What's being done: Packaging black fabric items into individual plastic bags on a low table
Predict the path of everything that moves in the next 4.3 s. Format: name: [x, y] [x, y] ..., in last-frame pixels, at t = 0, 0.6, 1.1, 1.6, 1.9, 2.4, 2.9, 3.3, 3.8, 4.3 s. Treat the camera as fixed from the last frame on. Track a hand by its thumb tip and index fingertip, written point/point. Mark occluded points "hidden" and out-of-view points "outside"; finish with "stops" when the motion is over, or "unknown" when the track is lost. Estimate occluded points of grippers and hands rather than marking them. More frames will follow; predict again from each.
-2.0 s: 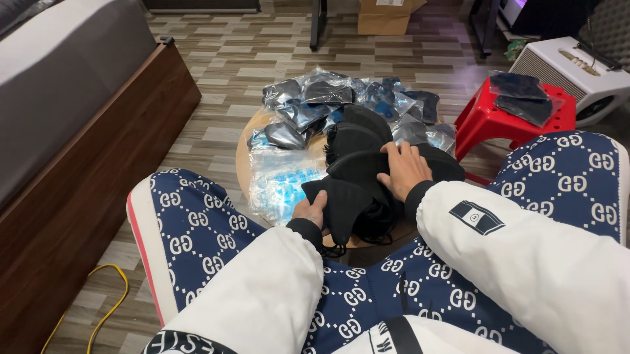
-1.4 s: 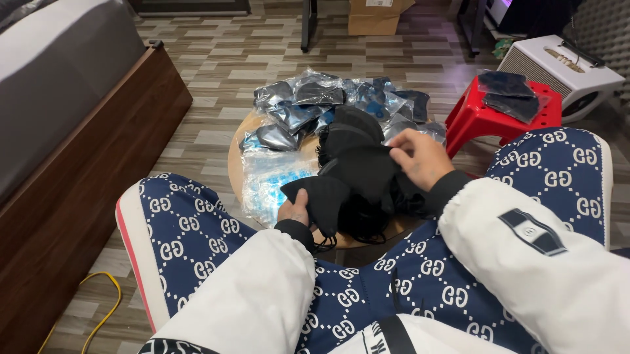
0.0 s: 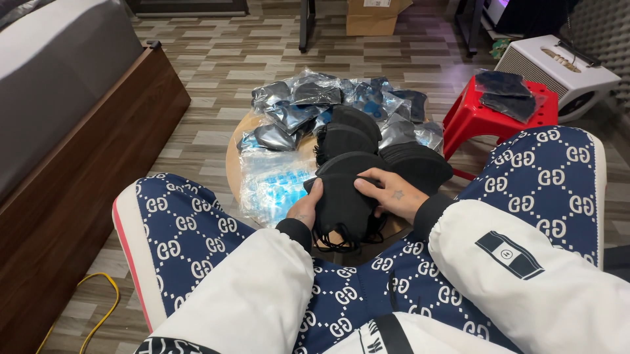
stack of black fabric masks: [339, 205] [342, 197] [331, 201] [335, 202] [334, 201] [326, 201] [314, 191] [330, 198] [337, 203] [338, 199]
black fabric mask: [350, 163] [350, 163] [350, 163] [350, 163] [350, 167] [360, 171] [347, 202] [342, 196] [339, 201] hidden
left hand: [331, 172]/[322, 189] [309, 163]/[325, 159] [315, 188]/[309, 199] [319, 188]/[313, 198] [321, 188]/[312, 198] [313, 187]/[305, 197] [314, 182]/[309, 190] [323, 184]/[326, 191] [311, 159]/[317, 181] [299, 164]/[314, 158]
right hand: [356, 182]/[356, 180] [357, 178]/[354, 186] [363, 180]/[363, 178] [367, 173]/[372, 154] [370, 177]/[378, 153] [388, 155]/[390, 150] [373, 180]/[368, 177] [368, 182]/[369, 181] [364, 186]/[366, 184] [358, 183]/[356, 190]

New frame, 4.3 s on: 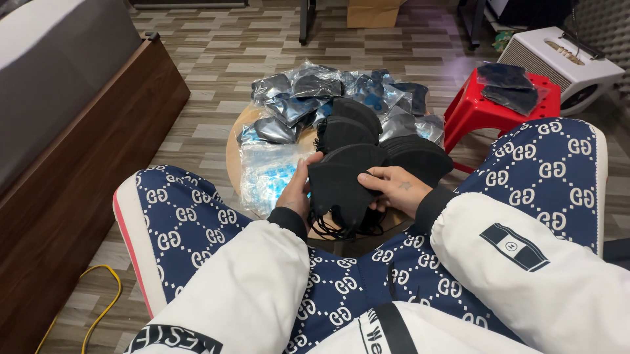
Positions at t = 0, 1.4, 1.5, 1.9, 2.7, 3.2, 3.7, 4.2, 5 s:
black fabric mask: [353, 154] [353, 154] [353, 154] [356, 160] [342, 190] [345, 189] hidden hidden hidden
left hand: [302, 159]/[316, 153] [316, 180]/[308, 186] [316, 180]/[307, 187] [316, 181]/[307, 187] [319, 177]/[314, 183] [318, 158]/[321, 182] [331, 159]/[334, 167] [318, 157]/[332, 158] [319, 182]/[308, 192]
right hand: [361, 177]/[359, 185] [366, 178]/[373, 149] [366, 177]/[375, 147] [376, 163]/[386, 146] [369, 183]/[368, 178] [372, 182]/[376, 181] [365, 178]/[361, 178] [364, 174]/[357, 178] [371, 174]/[375, 154]

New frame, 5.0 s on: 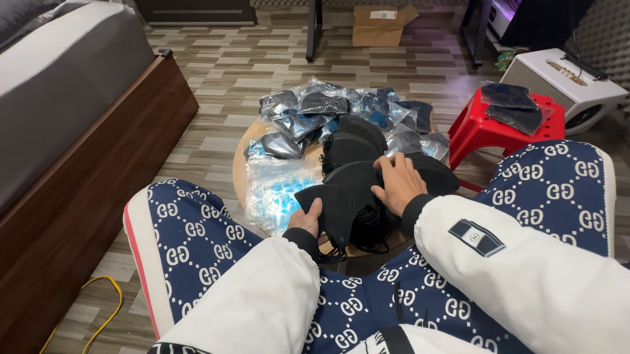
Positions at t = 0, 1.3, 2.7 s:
stack of black fabric masks: [336, 208] [325, 200] [348, 206]
black fabric mask: [357, 177] [369, 187] [349, 205]
left hand: [323, 196]/[312, 206] [315, 190]/[309, 198] [315, 173]/[330, 165]
right hand: [375, 189]/[379, 169] [394, 176]/[390, 170] [368, 189]/[360, 196]

